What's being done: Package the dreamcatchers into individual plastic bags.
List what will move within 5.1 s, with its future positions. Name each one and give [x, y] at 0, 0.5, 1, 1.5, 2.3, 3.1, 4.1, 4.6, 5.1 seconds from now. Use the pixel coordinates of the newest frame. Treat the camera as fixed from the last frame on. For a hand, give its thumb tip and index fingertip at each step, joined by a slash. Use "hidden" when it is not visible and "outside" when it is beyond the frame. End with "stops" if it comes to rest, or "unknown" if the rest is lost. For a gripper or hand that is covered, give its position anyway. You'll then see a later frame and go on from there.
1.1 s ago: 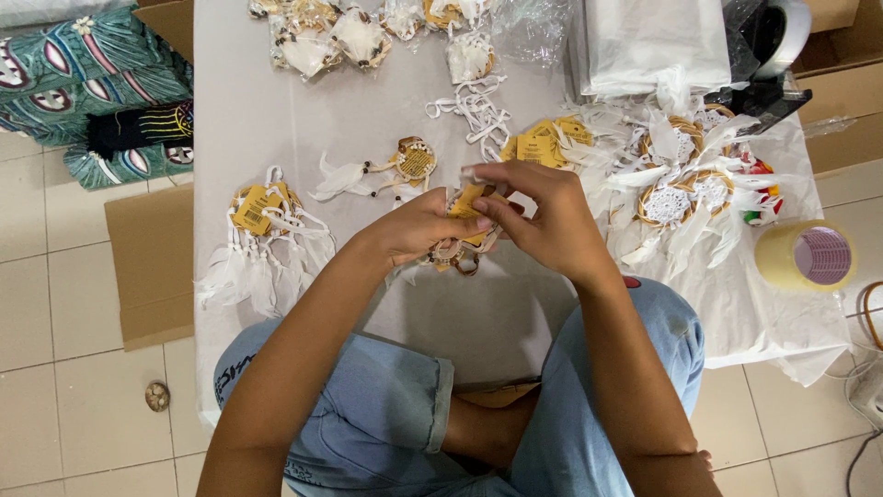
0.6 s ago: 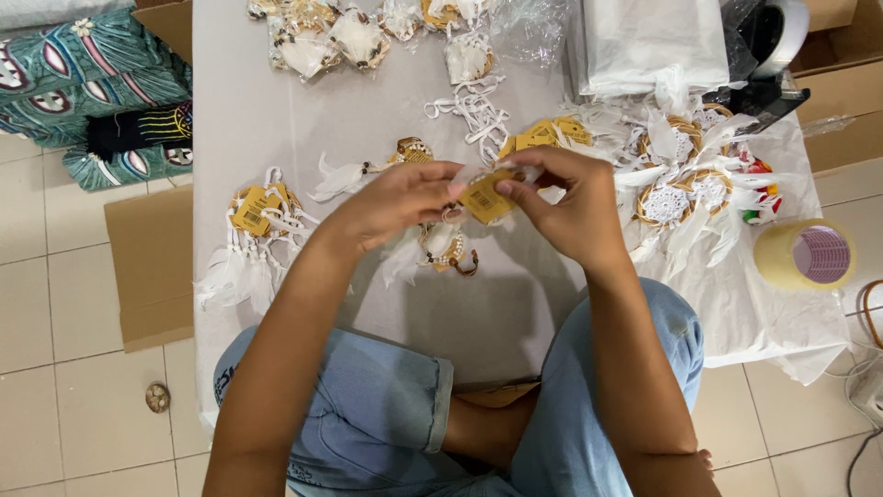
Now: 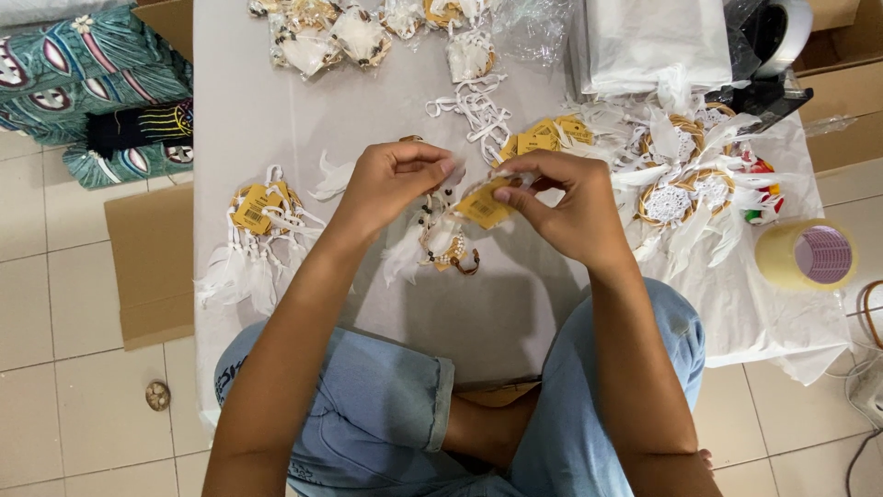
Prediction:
small white-feathered dreamcatcher with yellow tag: [481, 204] [474, 214] [478, 213] [477, 213] [485, 209] [488, 226] [478, 179] [473, 174] [469, 170]
left hand: [454, 165]/[457, 155] [468, 189]/[474, 182] [469, 194]/[478, 183] [472, 211]/[474, 183] [470, 206]/[474, 180] [479, 223]/[489, 189] [470, 183]/[467, 164] [466, 171]/[460, 155] [460, 165]/[456, 150]
right hand: [495, 190]/[498, 167] [484, 202]/[481, 183] [486, 197]/[485, 181] [481, 197]/[484, 172] [504, 179]/[508, 155] [490, 193]/[488, 168] [516, 151]/[500, 140] [488, 176]/[489, 155] [493, 166]/[485, 151]

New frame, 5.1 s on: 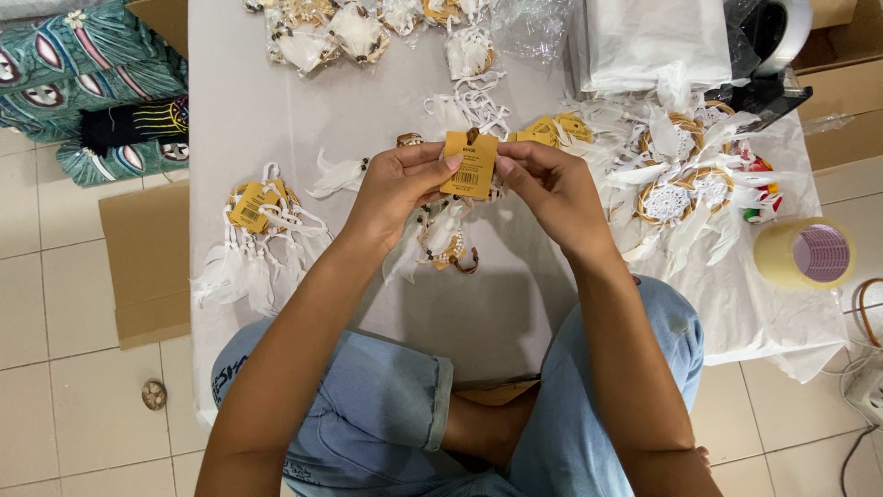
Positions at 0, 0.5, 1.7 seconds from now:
right hand: [494, 163]/[485, 148] [491, 169]/[487, 161] [509, 153]/[497, 136]

